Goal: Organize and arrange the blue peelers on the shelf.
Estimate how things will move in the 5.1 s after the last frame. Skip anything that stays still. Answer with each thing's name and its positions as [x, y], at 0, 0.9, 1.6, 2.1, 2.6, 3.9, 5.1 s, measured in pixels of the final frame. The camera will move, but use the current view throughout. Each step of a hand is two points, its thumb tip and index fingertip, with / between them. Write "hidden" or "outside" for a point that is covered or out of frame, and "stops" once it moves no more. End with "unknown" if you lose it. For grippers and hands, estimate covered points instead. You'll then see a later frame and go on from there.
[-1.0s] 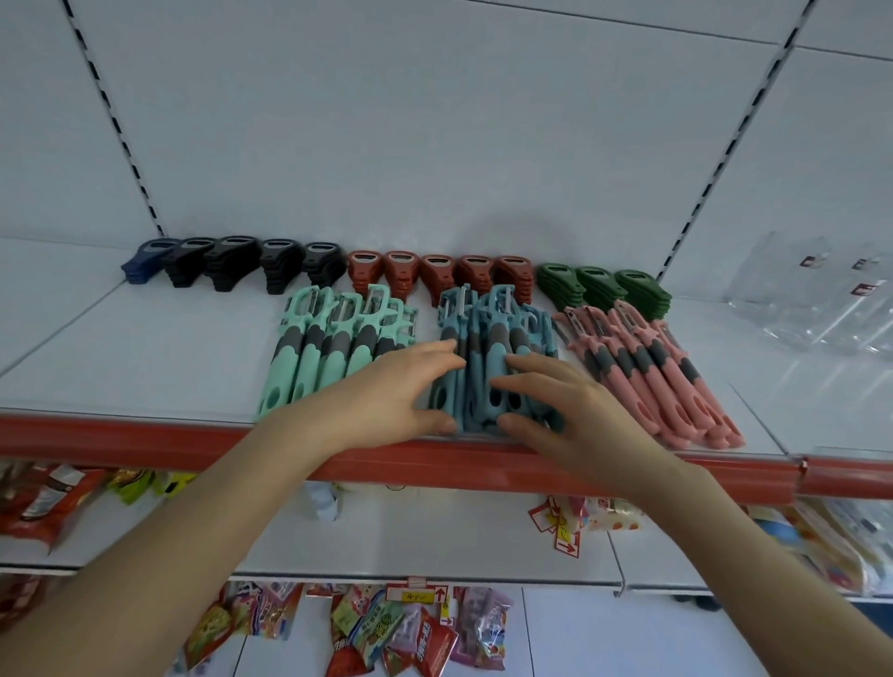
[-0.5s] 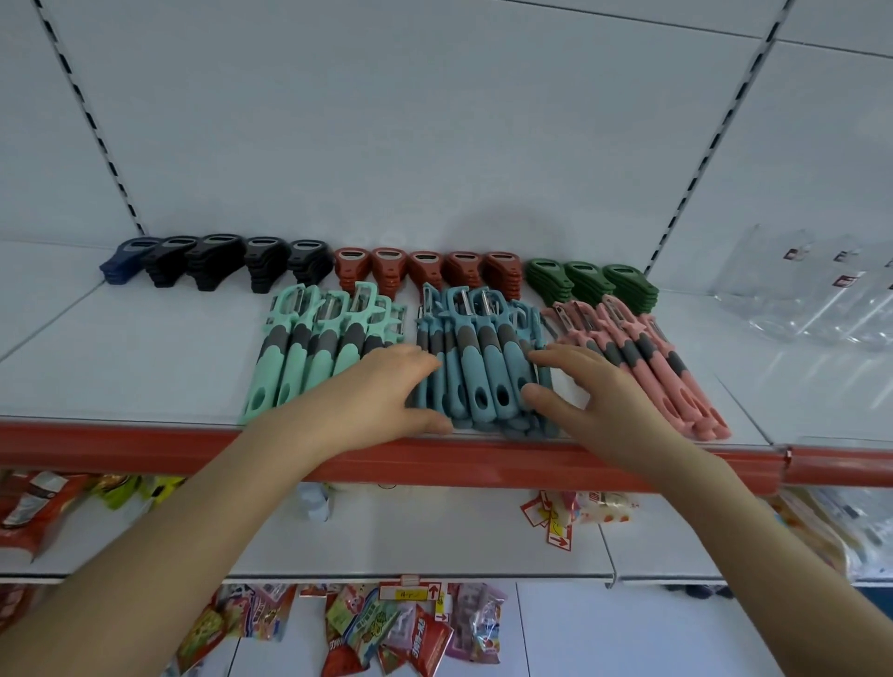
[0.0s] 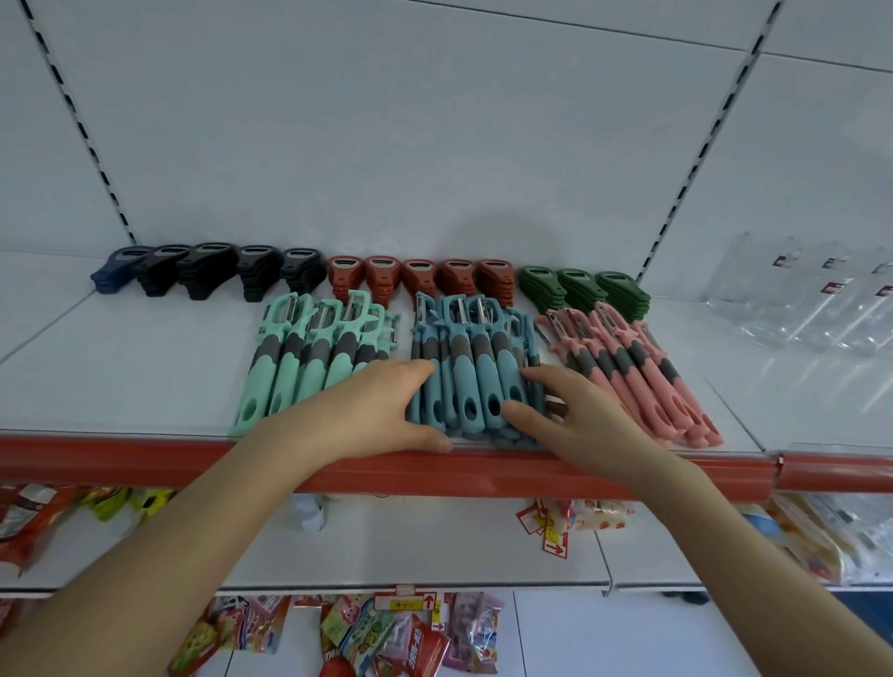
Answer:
bunch of pink peelers: [631, 371] [631, 371] [631, 371] [641, 376] [638, 376] [636, 376] [605, 364]
left hand: [463, 443]/[438, 374] [462, 439]/[453, 350] [568, 408]/[569, 358] [579, 413]/[561, 411] [574, 417]/[544, 393] [644, 419]/[620, 381] [393, 400]/[374, 383]
right hand: [498, 399]/[512, 357] [512, 432]/[506, 360] [649, 375]/[636, 361] [677, 389]/[676, 382] [680, 388]/[676, 377] [669, 384]/[655, 364] [555, 362]/[539, 338]

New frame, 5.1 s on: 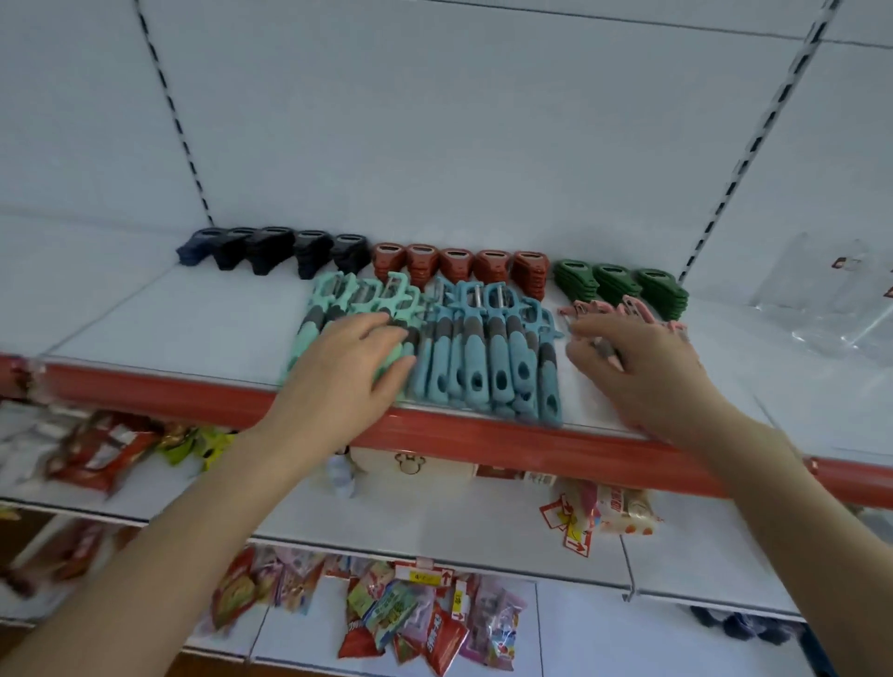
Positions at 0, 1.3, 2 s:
bunch of mint green peelers: [357, 324] [296, 315] [297, 322]
left hand: [411, 363]/[397, 349] [258, 365]/[304, 319] [258, 368]/[294, 326]
right hand: [565, 338]/[553, 317] [275, 349]/[322, 323] [303, 384]/[309, 337]

